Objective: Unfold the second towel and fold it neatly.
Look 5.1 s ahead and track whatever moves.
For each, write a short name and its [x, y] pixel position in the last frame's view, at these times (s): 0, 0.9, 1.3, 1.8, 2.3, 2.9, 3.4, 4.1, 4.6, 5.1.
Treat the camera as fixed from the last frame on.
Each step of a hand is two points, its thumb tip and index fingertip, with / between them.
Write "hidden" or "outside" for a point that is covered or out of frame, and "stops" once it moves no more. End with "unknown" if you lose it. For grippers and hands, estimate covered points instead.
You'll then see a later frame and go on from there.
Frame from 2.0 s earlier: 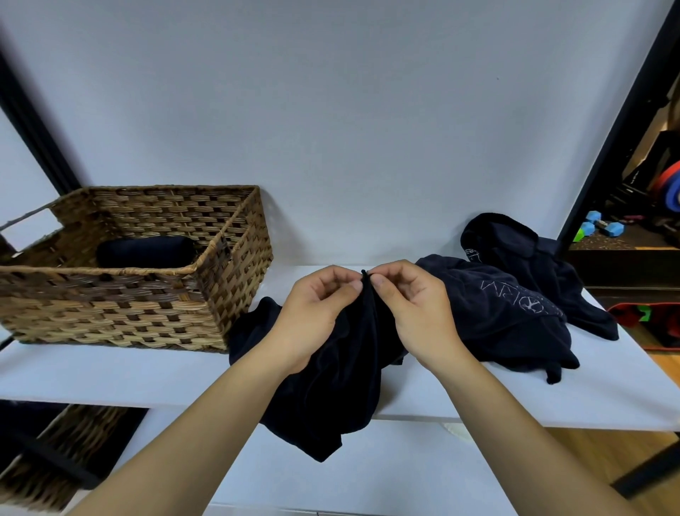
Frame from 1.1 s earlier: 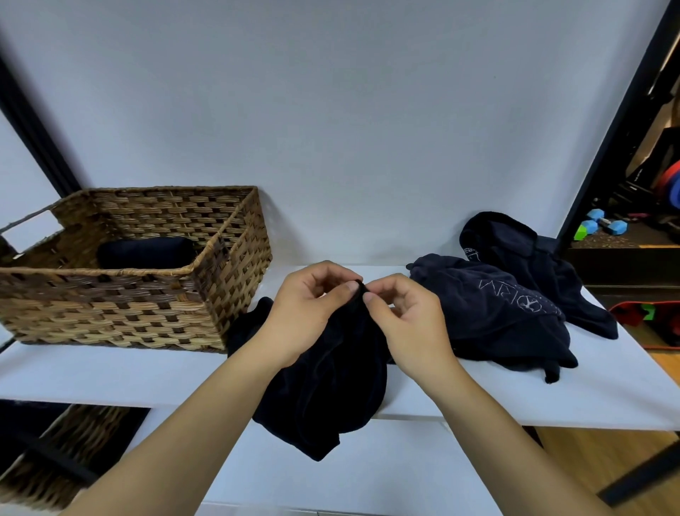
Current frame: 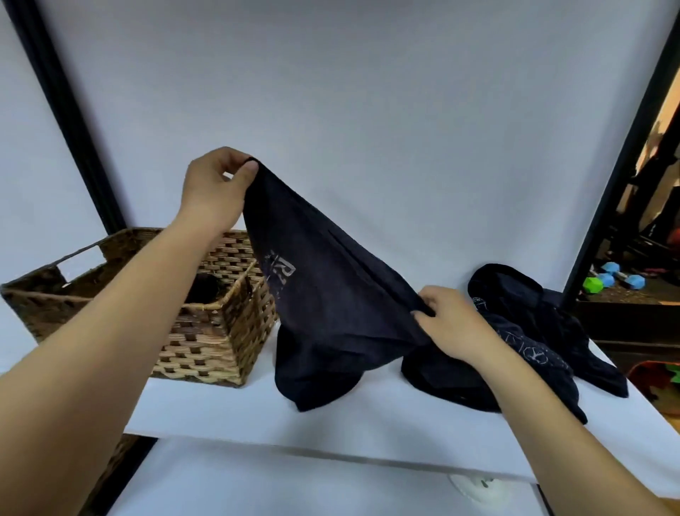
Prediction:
dark navy towel with white logo: [329, 293] [325, 297] [356, 256] [363, 237] [386, 233] [410, 362] [417, 402] [373, 440] [367, 432] [303, 418]
left hand: [251, 162]/[256, 164] [225, 168]/[229, 172] [229, 130]/[232, 136] [216, 113]/[219, 121] [218, 114]/[225, 127] [290, 255]/[292, 267] [342, 292]/[342, 301] [353, 327]/[356, 325] [339, 339]/[347, 335] [287, 330]/[295, 329]
right hand: [415, 314]/[418, 319] [448, 273]/[433, 287] [468, 203]/[486, 210] [500, 147]/[497, 156] [546, 119]/[536, 133] [493, 247]/[496, 257] [438, 281]/[448, 296] [364, 332]/[346, 330] [364, 348]/[354, 332] [351, 364]/[362, 353]

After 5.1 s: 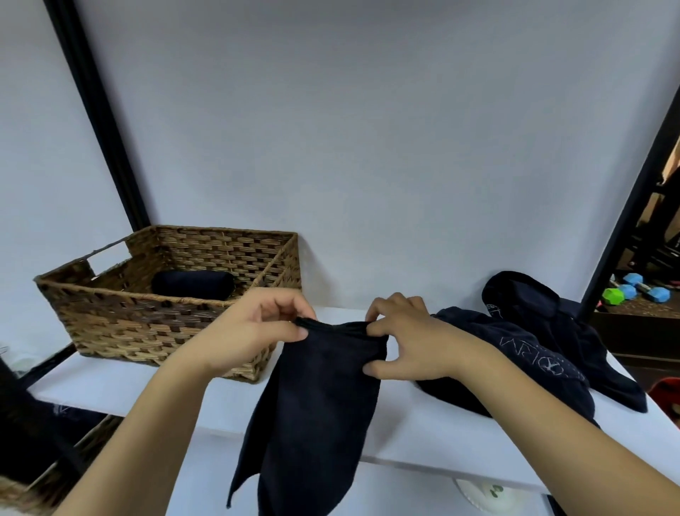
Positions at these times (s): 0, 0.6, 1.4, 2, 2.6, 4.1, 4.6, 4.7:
dark navy towel with white logo: [317, 415] [308, 390] [342, 351] [366, 258] [360, 294] [358, 393] [355, 379] [356, 378]
left hand: [304, 329]/[311, 329] [286, 302]/[291, 299] [292, 235]/[293, 228] [304, 193]/[311, 187] [308, 186]/[317, 184] [318, 487]/[324, 418] [321, 428]/[311, 434] [316, 407]/[302, 433]
right hand: [364, 365]/[375, 355] [366, 351]/[375, 345] [399, 250]/[417, 261] [418, 194]/[432, 202] [411, 182]/[414, 192] [434, 461]/[409, 420] [408, 432]/[420, 445] [404, 416]/[433, 441]

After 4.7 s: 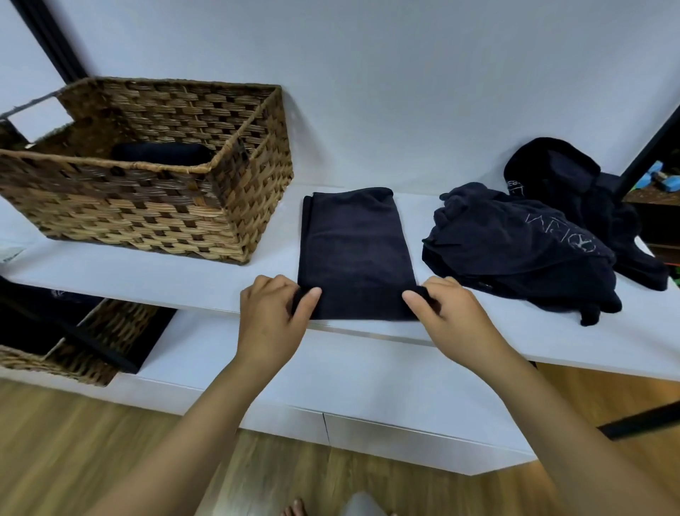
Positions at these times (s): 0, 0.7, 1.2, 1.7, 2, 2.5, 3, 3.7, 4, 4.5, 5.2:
dark navy towel with white logo: [356, 259] [350, 252] [354, 253] [357, 256] [359, 254] [354, 253] [358, 259] [359, 271] [361, 269] [364, 273] [357, 278]
left hand: [312, 287]/[299, 311] [369, 338]/[380, 313] [331, 317]/[337, 291] [324, 274]/[326, 279] [323, 275]/[339, 270] [342, 289]/[341, 273] [346, 263]/[336, 267] [340, 258]/[327, 281] [347, 254]/[337, 262] [351, 247]/[335, 269] [341, 243]/[325, 268]
right hand: [407, 295]/[435, 318] [369, 309]/[358, 294] [398, 318]/[402, 288] [398, 278]/[419, 303] [403, 287]/[389, 281] [390, 288]/[385, 270] [384, 271]/[388, 268] [379, 257]/[405, 283] [381, 253]/[391, 269] [382, 254]/[386, 246] [371, 250]/[387, 264]

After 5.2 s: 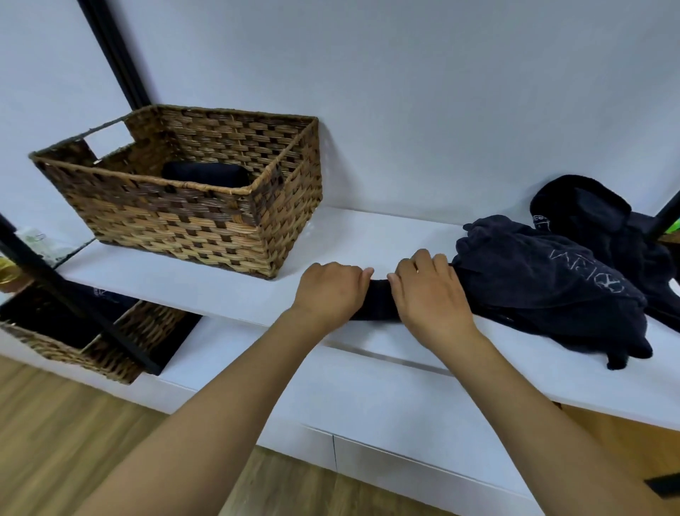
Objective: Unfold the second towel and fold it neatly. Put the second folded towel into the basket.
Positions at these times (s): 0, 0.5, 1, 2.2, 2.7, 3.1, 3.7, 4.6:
dark navy towel with white logo: [377, 300] [385, 292] [369, 245] [217, 116] [261, 169] [273, 184] [272, 184] [264, 179]
left hand: [364, 265]/[347, 288] [391, 305]/[367, 291] [379, 272]/[378, 243] [215, 138]/[205, 110] [241, 176]/[256, 164] [256, 194]/[272, 170] [252, 190]/[272, 167] [243, 156]/[257, 143]
right hand: [392, 274]/[407, 289] [399, 263]/[408, 276] [373, 234]/[365, 222] [236, 137]/[240, 105] [266, 179]/[281, 170] [276, 192]/[290, 174] [285, 195]/[288, 173] [252, 144]/[267, 138]

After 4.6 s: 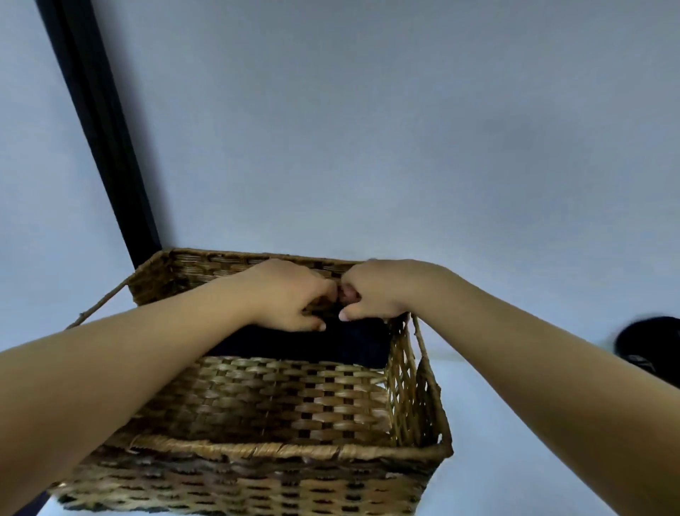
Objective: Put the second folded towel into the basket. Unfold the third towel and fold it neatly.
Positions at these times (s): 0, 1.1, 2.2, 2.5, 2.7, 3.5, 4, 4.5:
left hand: [324, 327]/[332, 302] outside [651, 344]/[661, 358] [502, 497]/outside outside [511, 369]/[501, 359] [518, 383]/[519, 414] [527, 424]/[511, 423]
right hand: [341, 313]/[355, 300] outside outside outside outside/[629, 505] outside [612, 490]/[612, 474] [625, 406]/[593, 394]

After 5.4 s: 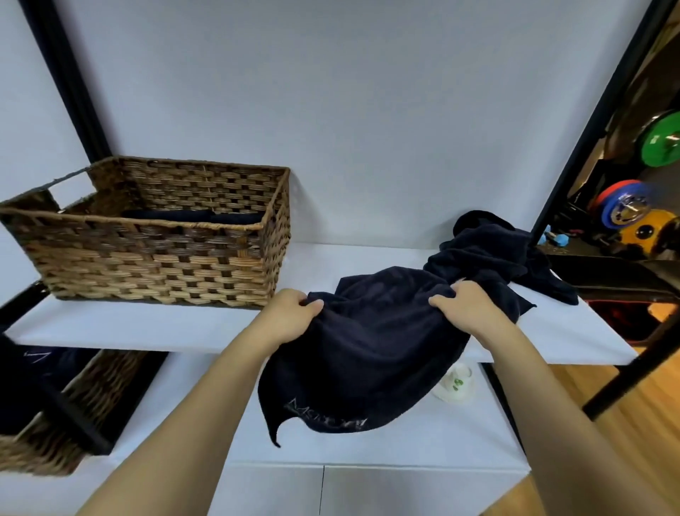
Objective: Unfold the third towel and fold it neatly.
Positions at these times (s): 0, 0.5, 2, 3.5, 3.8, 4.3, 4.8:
dark navy towel with white logo: [367, 346] [378, 360] outside outside outside outside outside
left hand: [321, 298]/[312, 322] [301, 325]/[299, 347] outside outside outside outside outside
right hand: [428, 297]/[444, 309] [441, 311]/[457, 334] outside outside outside outside outside

